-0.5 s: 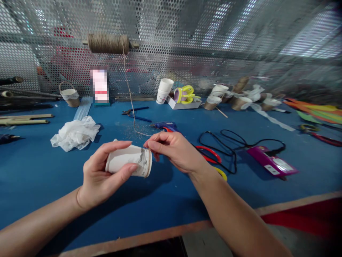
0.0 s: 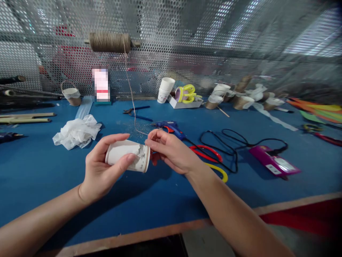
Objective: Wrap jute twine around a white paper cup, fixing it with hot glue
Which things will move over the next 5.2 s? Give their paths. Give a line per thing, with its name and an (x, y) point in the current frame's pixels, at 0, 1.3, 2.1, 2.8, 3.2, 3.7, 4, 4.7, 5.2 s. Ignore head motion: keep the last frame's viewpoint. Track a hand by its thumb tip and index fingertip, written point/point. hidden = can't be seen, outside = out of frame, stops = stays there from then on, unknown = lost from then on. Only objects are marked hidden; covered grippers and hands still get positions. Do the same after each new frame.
white printed paper cup: (129, 156) hidden (124, 147) (124, 144) (125, 141) (130, 144) (131, 145) (130, 146) (130, 147)
right hand: (143, 142)/(149, 142) (143, 147)/(147, 149) (140, 144)/(141, 149) (141, 150)/(141, 155) (144, 147)/(143, 149) (147, 143)/(147, 148) (146, 143)/(147, 149) (144, 146)/(147, 148) (144, 146)/(146, 148)

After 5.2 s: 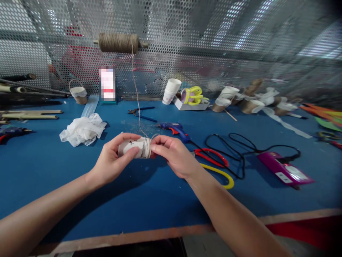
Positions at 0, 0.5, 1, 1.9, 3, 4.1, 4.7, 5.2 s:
white printed paper cup: (135, 147) (135, 148) (135, 147) (142, 157) (142, 157) (135, 145) stops
jute twine strand: (139, 123) (139, 123) (139, 122) (140, 124) (131, 117) stops
blue hot glue gun: (176, 128) (176, 128) (176, 128) (176, 128) (176, 129) (192, 150) (192, 152) (192, 154)
left hand: (138, 148)/(139, 140) (138, 149)/(140, 141) (138, 149)/(140, 141) (144, 161)/(150, 148) (141, 151)/(148, 149) (134, 149)/(142, 143) stops
right hand: (149, 146)/(151, 148) (148, 148)/(151, 150) (149, 148)/(152, 151) (145, 139)/(142, 142) (179, 131)/(184, 131) (177, 160)/(183, 165) (183, 163)/(179, 162) (184, 164)/(178, 161)

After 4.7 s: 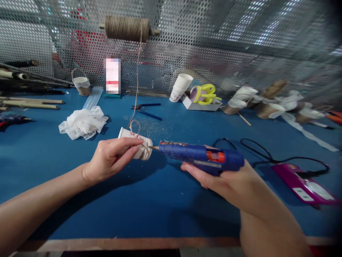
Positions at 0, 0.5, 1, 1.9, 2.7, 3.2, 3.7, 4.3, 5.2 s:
blue hot glue gun: (200, 157) (200, 159) (202, 159) (205, 159) (204, 153) (208, 157) (207, 156) (206, 153) (201, 152)
left hand: (135, 147)/(143, 144) (135, 146)/(142, 143) (135, 146)/(142, 143) (138, 151)/(144, 149) (137, 155)/(147, 153) stops

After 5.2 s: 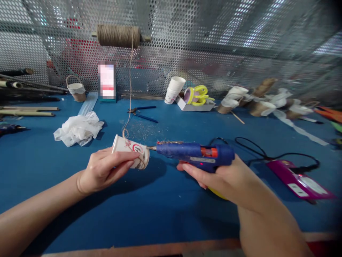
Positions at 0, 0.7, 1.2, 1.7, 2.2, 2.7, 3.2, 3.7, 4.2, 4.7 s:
white printed paper cup: (131, 152) (129, 150) (130, 151) (131, 154) (135, 160) (139, 166) (141, 169) (138, 166) stops
jute twine strand: (129, 120) (128, 119) (128, 119) (127, 117) (124, 119) (131, 126) (145, 127) (142, 128) (134, 130) (132, 131)
blue hot glue gun: (194, 153) (198, 159) (198, 156) (186, 123) (181, 133) stops
left hand: (132, 160)/(139, 157) (131, 156)/(137, 153) (133, 158)/(137, 155) (133, 161)/(139, 158) (137, 172)/(144, 169) (139, 171)/(148, 163) (142, 172)/(149, 164) (137, 172)/(145, 167) (134, 172)/(143, 168) (135, 174)/(145, 159)
right hand: (180, 165)/(183, 168) (184, 174)/(183, 171) (182, 167)/(184, 170) (183, 127)/(189, 137) (155, 131)/(150, 142) (146, 139)/(144, 143) (157, 133)/(154, 136) (151, 138)/(149, 143) (142, 145)/(143, 153) (141, 147)/(148, 156)

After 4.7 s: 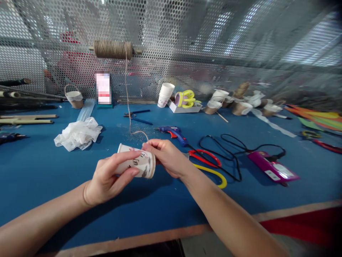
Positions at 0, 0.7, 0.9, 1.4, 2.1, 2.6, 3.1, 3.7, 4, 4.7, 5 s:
white printed paper cup: (136, 161) (137, 154) (136, 155) (137, 156) (134, 159) (136, 154) (136, 157) (130, 148) (130, 149) (140, 155) (140, 155)
jute twine strand: (131, 132) (141, 127) (138, 128) (140, 129) (137, 130) (135, 129) (135, 132) (133, 127) (133, 127) (133, 126) (133, 123)
left hand: (136, 168)/(143, 153) (142, 160)/(140, 155) (140, 158)/(139, 157) (139, 161)/(139, 161) (142, 157)/(142, 146) (146, 152)/(143, 148) (145, 152)/(141, 148) (136, 139)/(136, 136) (135, 140)/(135, 137) (143, 160)/(150, 144) (143, 159)/(146, 149)
right hand: (139, 145)/(146, 153) (144, 139)/(149, 147) (145, 138)/(149, 147) (145, 140)/(150, 150) (142, 143)/(148, 152) (145, 139)/(151, 147) (141, 140)/(151, 144) (144, 151)/(144, 151) (145, 153)/(145, 154) (144, 146)/(143, 143) (162, 129)/(159, 131)

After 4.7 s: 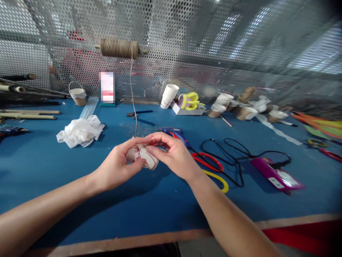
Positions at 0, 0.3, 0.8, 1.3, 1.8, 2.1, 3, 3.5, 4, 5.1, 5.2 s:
white printed paper cup: (142, 156) (142, 155) (136, 153) (132, 150) (131, 148) stops
jute twine strand: (136, 126) (137, 123) (135, 121) stops
blue hot glue gun: (174, 132) (174, 131) (174, 130) (183, 144) (178, 152) (177, 154) (179, 153) (184, 154) (184, 154) (181, 156) (182, 154)
left hand: (145, 160)/(153, 144) (145, 160)/(148, 149) (142, 145)/(139, 147) (136, 140)/(135, 139) (135, 138)/(134, 139) (135, 138)/(134, 139) (135, 139)/(135, 139) (134, 141)/(134, 141) stops
right hand: (147, 147)/(145, 144) (165, 130)/(162, 132) (177, 137)/(180, 133) (170, 156)/(169, 156) (169, 162)/(176, 170) (168, 163)/(177, 172) (172, 161)/(174, 171) (176, 163)/(173, 169) (176, 165)/(174, 169) (173, 165)/(173, 170) (174, 162)/(175, 171)

